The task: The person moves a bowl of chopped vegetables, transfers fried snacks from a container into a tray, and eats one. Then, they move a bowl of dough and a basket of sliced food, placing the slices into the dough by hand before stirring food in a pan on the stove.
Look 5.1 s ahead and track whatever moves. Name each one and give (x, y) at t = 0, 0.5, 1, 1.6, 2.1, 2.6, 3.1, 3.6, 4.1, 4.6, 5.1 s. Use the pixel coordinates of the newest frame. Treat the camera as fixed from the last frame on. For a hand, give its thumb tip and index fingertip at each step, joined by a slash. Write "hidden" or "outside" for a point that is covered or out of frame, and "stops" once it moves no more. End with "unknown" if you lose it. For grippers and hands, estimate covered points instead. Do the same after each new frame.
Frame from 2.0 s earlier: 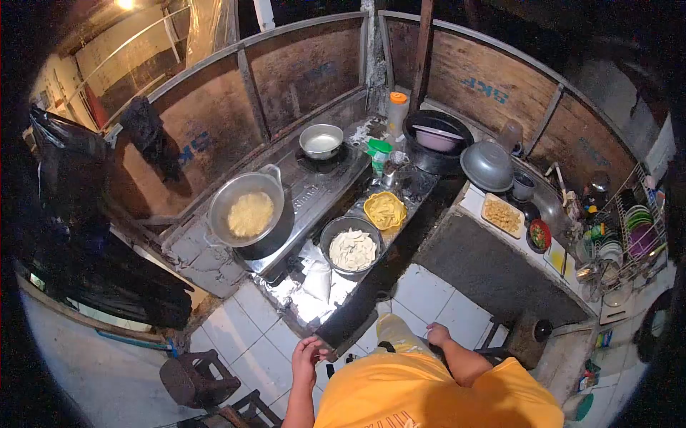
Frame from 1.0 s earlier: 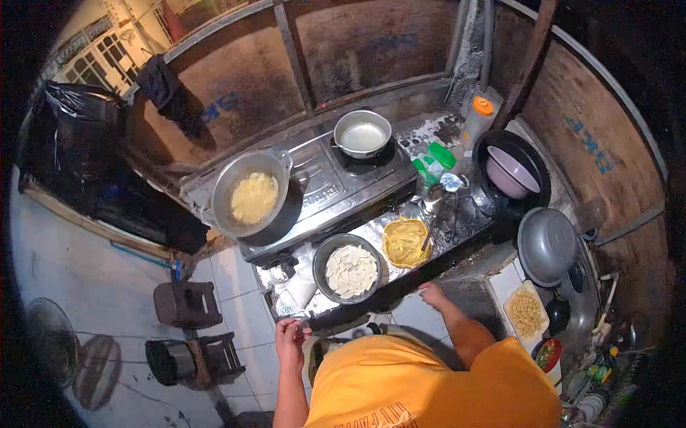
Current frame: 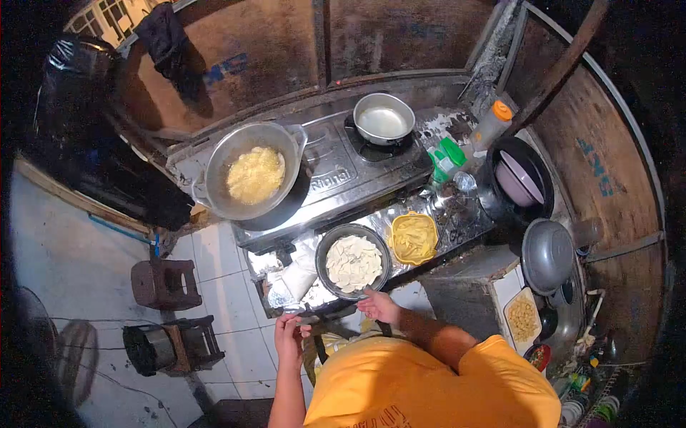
white plastic bag of flour: (296, 281) (296, 281) (296, 281) (296, 281) (296, 281) (297, 265) (282, 275) (282, 279) (279, 286) stops
yellow plastic basket of slices: (414, 238) (414, 238) (414, 238) (414, 238) (414, 238) (414, 238) (414, 238) (414, 237) (408, 262) (384, 291) (324, 312)
left hand: (292, 320)/(292, 317) (288, 328)/(288, 325) (291, 328)/(290, 325) (294, 326)/(294, 322) (295, 306)/(291, 303) (314, 270)/(302, 252) (290, 287)/(277, 276) (296, 299)/(286, 292) (328, 308)/(327, 302) (352, 293)/(353, 277) (301, 326)/(301, 316)
right hand: (364, 291)/(359, 300) (367, 287)/(365, 281) (376, 285)/(370, 280) (385, 281)/(385, 272) (384, 281)/(382, 275) (379, 284)/(385, 279) (364, 299)/(365, 292) (412, 263)/(414, 266) (410, 292)/(414, 279) (410, 298)/(409, 288) (326, 320)/(313, 298)

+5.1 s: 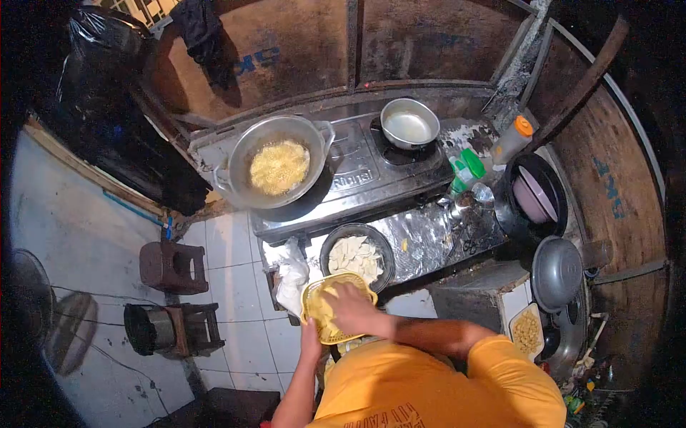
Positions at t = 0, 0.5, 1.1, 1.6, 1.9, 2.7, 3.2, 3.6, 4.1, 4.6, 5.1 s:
yellow plastic basket of slices: (336, 307) (330, 312) (328, 305) (336, 300) (335, 303) (325, 302) (311, 309) (309, 309) stops
handful of yellow slices: hidden hidden (319, 299) (328, 287) (327, 292) (357, 262) (363, 261) (355, 248) (359, 256) (354, 266) (355, 268)
left hand: (310, 319)/(311, 310) (300, 325)/(305, 317) (299, 315)/(306, 309) (304, 309)/(310, 301) (304, 312)/(314, 305) (296, 313)/(303, 306) (283, 323)/(289, 315) stops
right hand: (337, 315)/(326, 291) (327, 330)/(306, 307) (323, 303)/(318, 300) (331, 290)/(330, 284) (329, 294)/(327, 288) (355, 258)/(357, 251) (355, 252)/(352, 248) (352, 240)/(354, 228) (364, 250)/(361, 244) (354, 276)/(357, 267) (356, 277)/(356, 265)

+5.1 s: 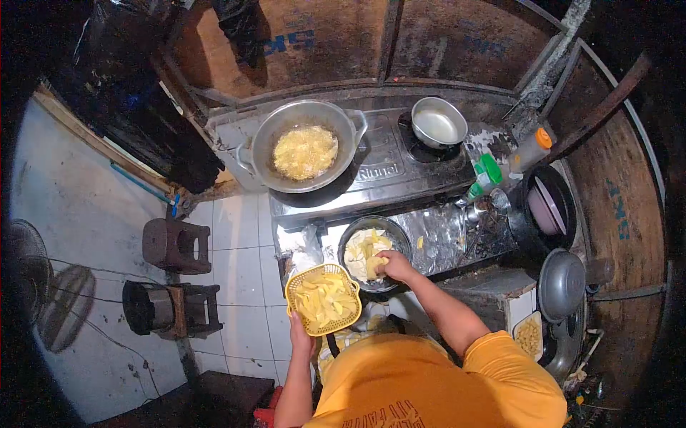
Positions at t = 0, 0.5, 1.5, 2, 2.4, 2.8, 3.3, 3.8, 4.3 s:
yellow plastic basket of slices: (324, 300) (325, 301) (309, 306) (311, 304) (312, 305) (311, 304) (317, 299) (316, 304) (314, 307)
handful of yellow slices: (375, 261) (371, 260) (361, 253) (362, 251) (362, 251) (368, 251) (377, 249) (374, 251) (362, 250)
left hand: (293, 313)/(299, 303) (292, 313)/(299, 305) (278, 319)/(287, 310) (279, 317)/(286, 309) (279, 318)/(288, 310) (280, 316)/(290, 308) (285, 313)/(292, 303) (284, 318)/(292, 309) (282, 321)/(289, 311)
right hand: (376, 270)/(376, 259) (368, 270)/(368, 268) (372, 246)/(369, 243) (371, 248)/(370, 245) (372, 248)/(371, 246) (381, 253)/(376, 250) (391, 239)/(390, 243) (385, 238)/(384, 237) (367, 243)/(367, 240)

